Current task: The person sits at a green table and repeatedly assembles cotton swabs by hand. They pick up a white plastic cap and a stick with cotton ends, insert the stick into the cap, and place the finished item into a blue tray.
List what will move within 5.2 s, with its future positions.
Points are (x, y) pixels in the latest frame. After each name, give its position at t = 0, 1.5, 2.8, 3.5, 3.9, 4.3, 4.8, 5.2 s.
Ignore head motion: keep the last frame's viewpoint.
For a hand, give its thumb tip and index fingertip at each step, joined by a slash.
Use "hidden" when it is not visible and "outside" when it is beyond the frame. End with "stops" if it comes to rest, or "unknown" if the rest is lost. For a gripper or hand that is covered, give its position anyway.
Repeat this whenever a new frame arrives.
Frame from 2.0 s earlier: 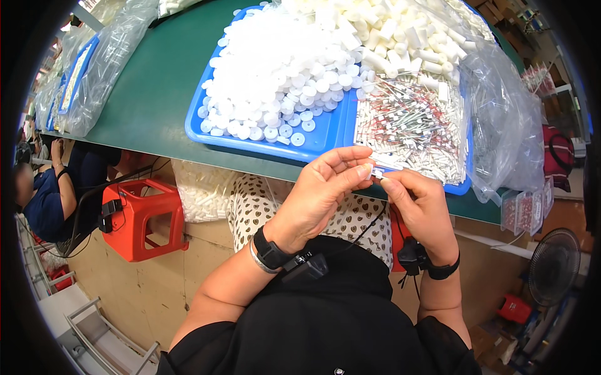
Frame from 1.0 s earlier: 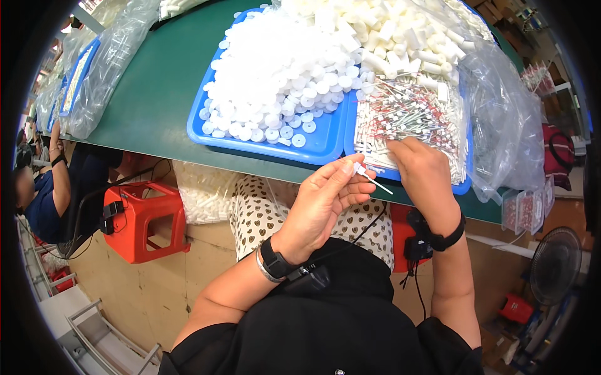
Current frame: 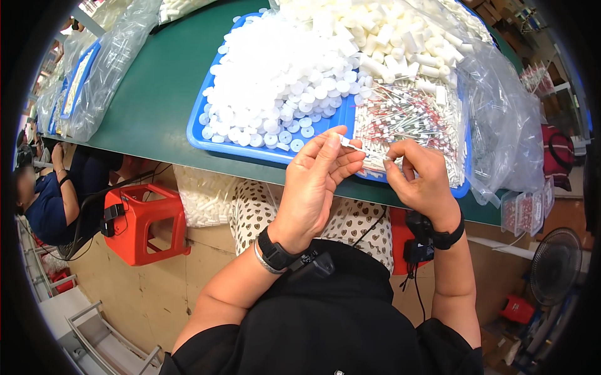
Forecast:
white plastic disc cap: (342, 140) (372, 167) (354, 186) (342, 179) (357, 201) hidden hidden hidden
thin wired stick with white collar: (359, 149) (383, 184) (385, 213) (382, 187) hidden hidden hidden hidden
small white sleeve: (386, 158) (387, 189) hidden hidden hidden hidden hidden hidden
white plastic tube housing: hidden (401, 162) (367, 195) (360, 183) (372, 203) (370, 196) (361, 197) (359, 199)
left hand: (333, 136)/(344, 129) (365, 164)/(380, 155) (374, 190)/(377, 179) (357, 172)/(366, 173) (384, 216)/(388, 181) (355, 177)/(381, 165) (344, 177)/(377, 169) (339, 178)/(369, 167)
right hand: (392, 165)/(395, 161) (409, 173)/(410, 155) (472, 110)/(475, 103) (387, 208)/(392, 185) (374, 212)/(373, 199) (362, 203)/(370, 184) (354, 203)/(361, 188) (353, 205)/(358, 189)

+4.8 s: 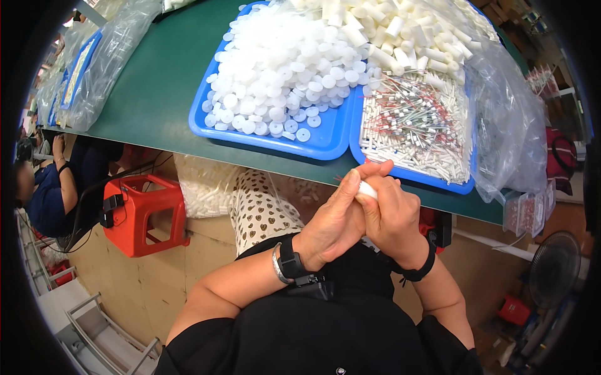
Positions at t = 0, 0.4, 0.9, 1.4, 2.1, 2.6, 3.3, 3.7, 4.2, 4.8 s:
white plastic tube housing: (367, 189) (365, 192) (344, 202) hidden hidden hidden hidden hidden hidden hidden
white plastic disc cap: hidden hidden hidden hidden hidden (351, 130) (366, 156) (365, 155) (366, 160) (369, 162)
thin wired stick with white collar: hidden hidden hidden hidden hidden (440, 140) (418, 154) (408, 165) (402, 169) (407, 171)
left hand: (350, 168)/(383, 161) (346, 169)/(375, 159) (333, 179)/(362, 177) (308, 181)/(322, 191) (316, 130)/(318, 116) (351, 127)/(354, 119) (350, 144)/(375, 151) (352, 147)/(371, 149) (358, 152)/(371, 153) (360, 154)/(373, 154)
right hand: (360, 195)/(367, 180) (358, 197)/(364, 181) (338, 208)/(338, 195) (401, 157)/(404, 145) (437, 131)/(437, 127) (438, 140)/(435, 131) (423, 158)/(418, 149) (414, 170)/(415, 160) (411, 174)/(412, 167) (408, 176)/(408, 172)

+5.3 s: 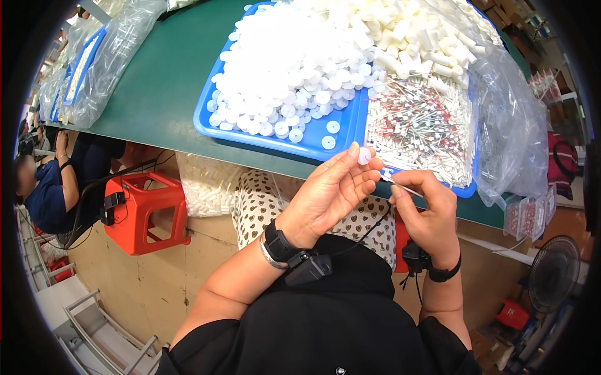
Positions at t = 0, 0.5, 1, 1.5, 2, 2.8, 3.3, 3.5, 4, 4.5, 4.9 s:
white plastic disc cap: (363, 156) (358, 157) (368, 163) (370, 166) (377, 166) (378, 165) (378, 170) (387, 177) (380, 177) (369, 168) (357, 146)
thin wired stick with white collar: (399, 185) (401, 181) (398, 179) (406, 177) (401, 182) (399, 186) (403, 190) (398, 186) (387, 183) (384, 184) (375, 157)
left hand: (350, 145)/(369, 154) (345, 143)/(368, 157) (358, 153)/(376, 165) (363, 156)/(376, 167) (366, 159)/(378, 168) (368, 158)/(377, 166) (370, 163)/(383, 169) (376, 169)/(389, 174) (370, 171)/(383, 174) (360, 163)/(373, 158) (348, 142)/(361, 134)
right hand: (396, 189)/(399, 182) (403, 186)/(405, 190) (402, 185)/(405, 188) (406, 181)/(409, 180) (403, 188)/(408, 186) (400, 191)/(408, 193) (403, 193)/(410, 192) (398, 189)/(403, 189) (386, 187)/(386, 186) (411, 161)/(411, 163) (411, 175)/(411, 171)

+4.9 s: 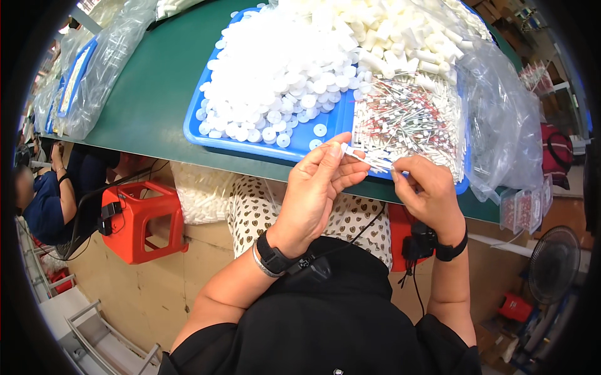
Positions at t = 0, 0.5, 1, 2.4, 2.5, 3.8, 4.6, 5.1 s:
white plastic disc cap: (345, 148) (340, 144) (361, 157) (368, 175) (368, 177) (350, 182) (345, 184) (340, 188)
thin wired stick with white collar: (362, 158) (359, 153) (370, 162) (377, 197) (376, 199) (382, 210) (384, 196) (378, 188)
small white sleeve: (389, 168) (387, 164) (377, 166) (378, 199) (377, 201) hidden hidden hidden
white plastic tube housing: hidden hidden hidden (387, 176) (386, 180) (364, 192) (362, 190) (356, 187)
left hand: (334, 145)/(348, 136) (331, 142)/(343, 132) (350, 154)/(360, 139) (367, 181)/(377, 169) (367, 183)/(376, 171) (362, 184)/(366, 181) (363, 177)/(371, 181) (363, 186)/(365, 179)
right hand: (400, 174)/(400, 170) (398, 173)/(402, 168) (382, 171)/(382, 169) (397, 174)/(377, 170) (396, 175)/(375, 172) (474, 159)/(474, 149) (394, 199)/(400, 180) (375, 204)/(381, 187)

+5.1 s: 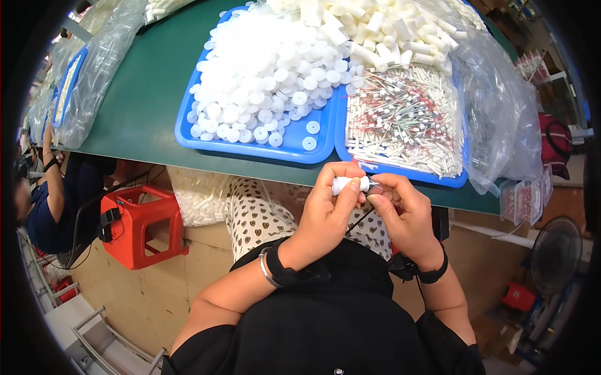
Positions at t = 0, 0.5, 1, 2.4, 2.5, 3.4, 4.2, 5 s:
white plastic disc cap: (335, 186) (345, 201) hidden hidden hidden hidden hidden hidden
white plastic tube housing: (351, 185) (356, 200) (359, 199) (352, 196) (351, 188) (338, 206) hidden hidden
white plastic disc cap: (309, 143) (309, 143) (309, 143) (309, 143) (309, 143) (309, 143) hidden (344, 162)
left hand: (358, 183)/(360, 176) (369, 208)/(381, 172) (348, 185)/(378, 169) (331, 172)/(369, 165) (325, 167)/(364, 160) (328, 187)/(356, 186) (314, 142)/(308, 133) (329, 151)/(350, 150)
right hand: (372, 201)/(377, 183) (359, 207)/(358, 192) (358, 206)/(360, 187) (345, 197)/(351, 183) (346, 193)/(351, 180) (337, 210)/(328, 205) (383, 137)/(390, 140) (382, 187)/(383, 185)

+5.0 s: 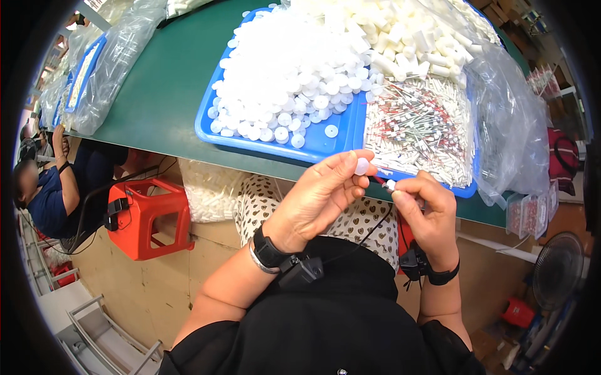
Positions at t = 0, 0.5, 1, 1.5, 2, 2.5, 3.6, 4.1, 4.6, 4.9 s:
white plastic disc cap: (362, 166) (364, 170) (377, 179) (373, 175) (364, 173) (352, 155) (369, 163) (361, 156) (369, 149) (380, 170)
thin wired stick with white collar: (391, 186) (391, 190) (386, 187) (378, 180) (381, 187) (371, 164) (378, 168) (377, 170) (382, 169) (389, 192)
small white sleeve: hidden hidden hidden hidden hidden (402, 168) (384, 171) (380, 173) (386, 173) (390, 193)
white plastic tube housing: hidden hidden hidden hidden hidden hidden hidden (404, 73) (400, 138) (399, 178)
left hand: (348, 154)/(367, 154) (354, 164)/(369, 159) (365, 175)/(378, 170) (364, 173)/(380, 168) (352, 169)/(365, 162) (344, 154)/(355, 145) (364, 164)/(374, 150) (349, 149)/(365, 144) (360, 143)/(378, 142) (377, 162)/(389, 162)
right hand: (396, 193)/(398, 190) (396, 196)/(399, 195) (395, 193)/(398, 190) (381, 187)/(384, 186) (406, 162)/(408, 162) (400, 169)/(403, 166) (390, 168)/(383, 180) (403, 75)/(410, 78) (411, 145)/(402, 137) (406, 182)/(395, 173)

